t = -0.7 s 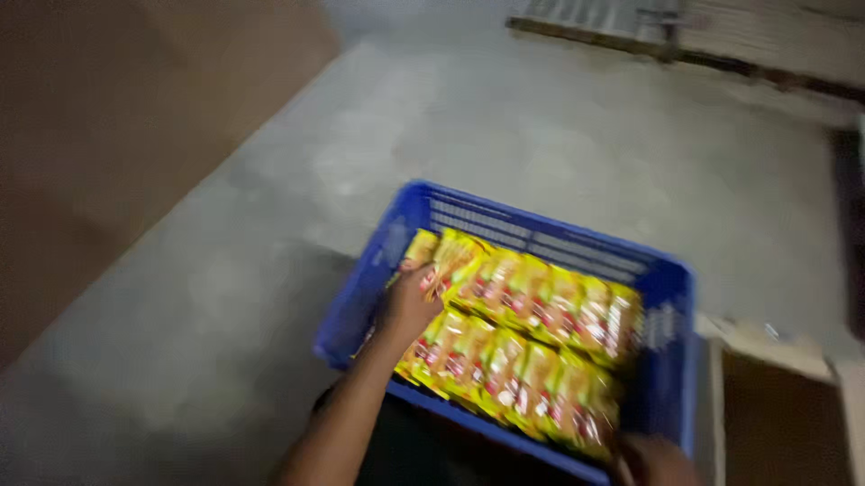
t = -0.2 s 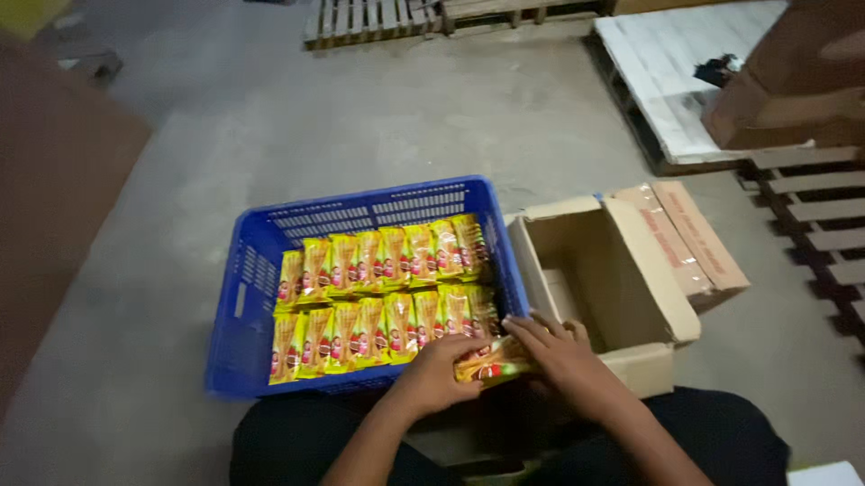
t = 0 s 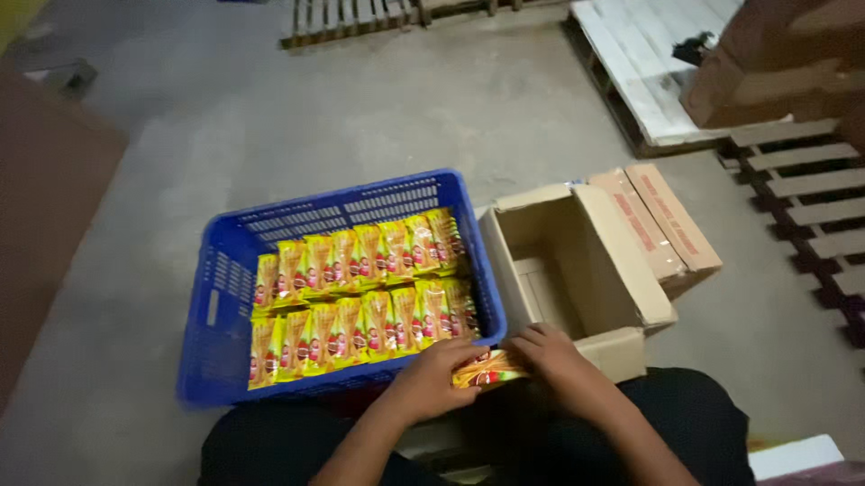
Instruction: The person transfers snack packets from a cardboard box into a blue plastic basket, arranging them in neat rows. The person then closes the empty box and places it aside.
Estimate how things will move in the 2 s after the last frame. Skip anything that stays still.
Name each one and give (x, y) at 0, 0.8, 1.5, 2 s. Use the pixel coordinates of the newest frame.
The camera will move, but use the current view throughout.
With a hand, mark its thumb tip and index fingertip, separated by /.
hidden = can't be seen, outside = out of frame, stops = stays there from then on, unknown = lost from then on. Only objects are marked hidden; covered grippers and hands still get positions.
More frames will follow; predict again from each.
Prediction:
small stack of yellow snack packets: (489, 369) (525, 263) (512, 269) (516, 270)
left hand: (476, 392)/(489, 347) (514, 352)/(528, 308) (510, 362)/(525, 319) (512, 349)/(533, 319)
right hand: (524, 388)/(507, 353) (548, 267)/(546, 253) (529, 259)/(532, 268) (523, 287)/(525, 270)

